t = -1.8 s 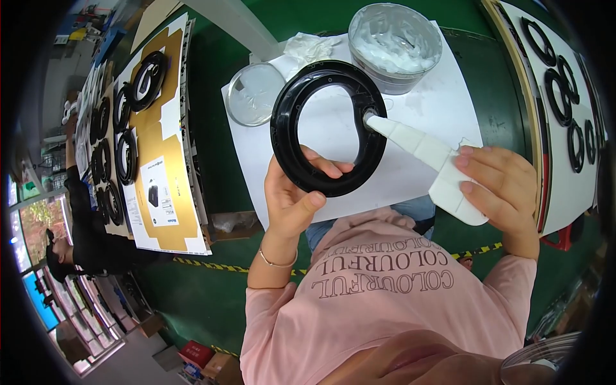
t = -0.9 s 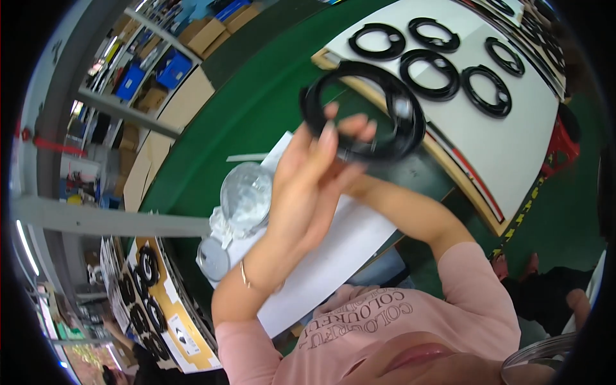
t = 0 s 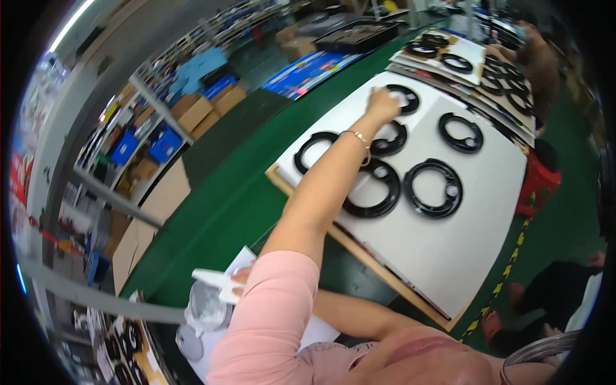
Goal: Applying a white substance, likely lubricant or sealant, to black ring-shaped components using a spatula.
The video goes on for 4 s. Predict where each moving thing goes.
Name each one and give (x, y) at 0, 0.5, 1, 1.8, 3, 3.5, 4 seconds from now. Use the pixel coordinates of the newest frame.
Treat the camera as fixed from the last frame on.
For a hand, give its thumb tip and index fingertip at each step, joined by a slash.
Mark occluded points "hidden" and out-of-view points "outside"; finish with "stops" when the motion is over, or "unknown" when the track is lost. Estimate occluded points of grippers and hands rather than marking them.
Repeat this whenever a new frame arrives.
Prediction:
white flat spatula: (219, 282) (199, 305) (196, 309) (174, 330) hidden (169, 326) (169, 326)
left hand: (401, 98)/(394, 100) (280, 343)/(280, 335) outside (230, 376)/(226, 372) outside outside (223, 379)/(221, 379)
right hand: (244, 284)/(237, 263) (255, 279)/(248, 272) (265, 250)/(276, 231) (239, 286)/(238, 269) (240, 382)/(236, 384) stops

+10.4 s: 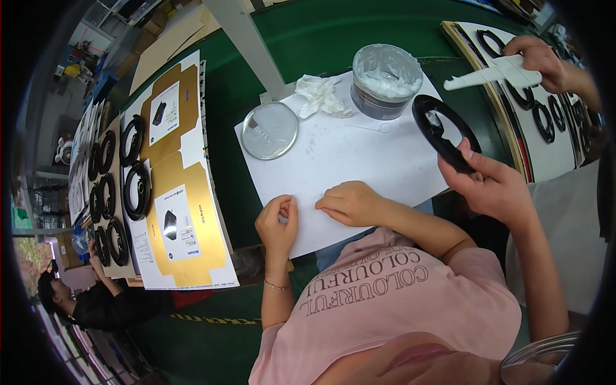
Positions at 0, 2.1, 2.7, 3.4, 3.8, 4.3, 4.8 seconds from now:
right hand: (327, 210)/(323, 208) (327, 210)/(324, 208) (327, 211)/(322, 207) (328, 210)/(323, 207) (325, 212)/(321, 209) (328, 218)/(325, 215) (354, 203)/(346, 198)

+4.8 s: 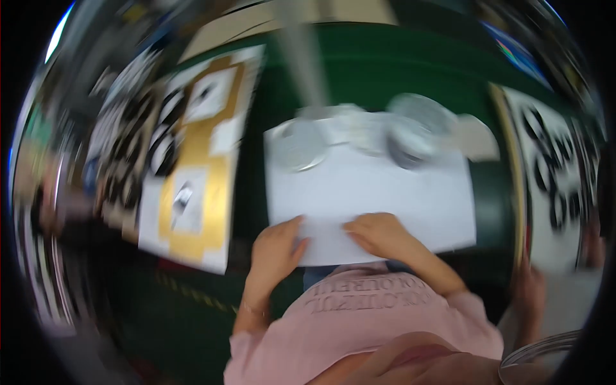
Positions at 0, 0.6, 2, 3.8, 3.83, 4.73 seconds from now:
white flat spatula: (468, 138) (468, 138) (463, 118) (486, 132) (484, 130) (482, 122)
black plastic ring: (165, 154) (165, 154) (305, 208) (331, 211) (329, 212) (339, 202)
left hand: (304, 239)/(300, 218) (154, 165)/(149, 178) (294, 227)/(287, 217) (310, 233)/(315, 225) (309, 235)/(313, 226) (305, 220)/(316, 204)
right hand: (354, 234)/(349, 228) (356, 227)/(352, 222) (474, 112)/(476, 96) (500, 120)/(500, 99) (499, 120)/(499, 102) (509, 124)/(509, 107)

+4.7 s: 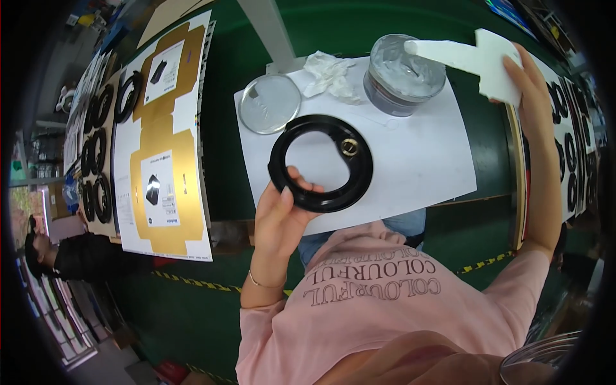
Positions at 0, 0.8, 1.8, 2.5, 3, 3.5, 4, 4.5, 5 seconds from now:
white flat spatula: (474, 61) (434, 175) (475, 85) (461, 78) (471, 91) (452, 74) (446, 157) (455, 167) (452, 137)
black plastic ring: (321, 163) (349, 154) (338, 153) (333, 160) (344, 158) (333, 162) (350, 155) (356, 155) (340, 151)
left hand: (285, 191)/(295, 170) (295, 165)/(318, 153) (317, 197)/(322, 173) (310, 199)/(316, 178) (314, 189)/(323, 169) (303, 194)/(311, 173) (301, 175)/(320, 159) (311, 184)/(328, 164) (308, 191)/(312, 170)
right hand: (506, 63)/(501, 46) (458, 198)/(461, 196) (498, 94)/(495, 70) (483, 64)/(480, 56) (495, 82)/(490, 68) (476, 68)/(472, 61) (486, 170)/(492, 155) (477, 190)/(480, 183) (465, 159)/(464, 155)

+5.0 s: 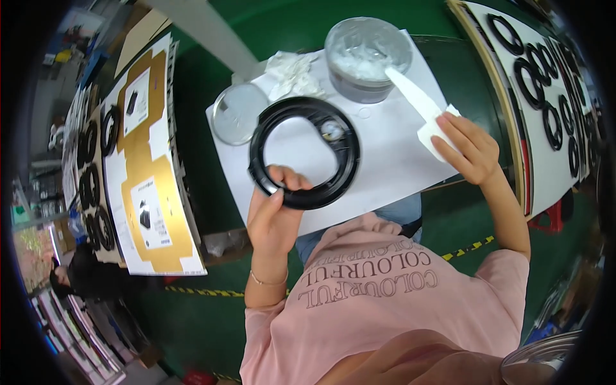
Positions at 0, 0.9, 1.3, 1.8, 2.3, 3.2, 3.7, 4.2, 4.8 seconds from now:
white flat spatula: (428, 117) (427, 34) (430, 34) (426, 38) (423, 41) (449, 50) (438, 148) (440, 133) (434, 136)
black plastic ring: (304, 153) (315, 60) (361, 40) (309, 63) (265, 115) (270, 166) (307, 155) (312, 160) (318, 156)
left hand: (276, 199)/(279, 177) (291, 140)/(276, 91) (352, 130)/(352, 71) (318, 150)/(278, 102) (262, 202)/(227, 174) (266, 229)/(244, 199) (319, 221)/(299, 193) (332, 226)/(313, 203) (324, 211)/(316, 198)
right hand: (447, 140)/(443, 136) (447, 42)/(434, 34) (447, 41)/(434, 34) (445, 44)/(432, 37) (443, 46)/(432, 39) (465, 46)/(461, 46) (476, 161)/(485, 145) (472, 139)/(479, 113) (465, 141)/(471, 120)

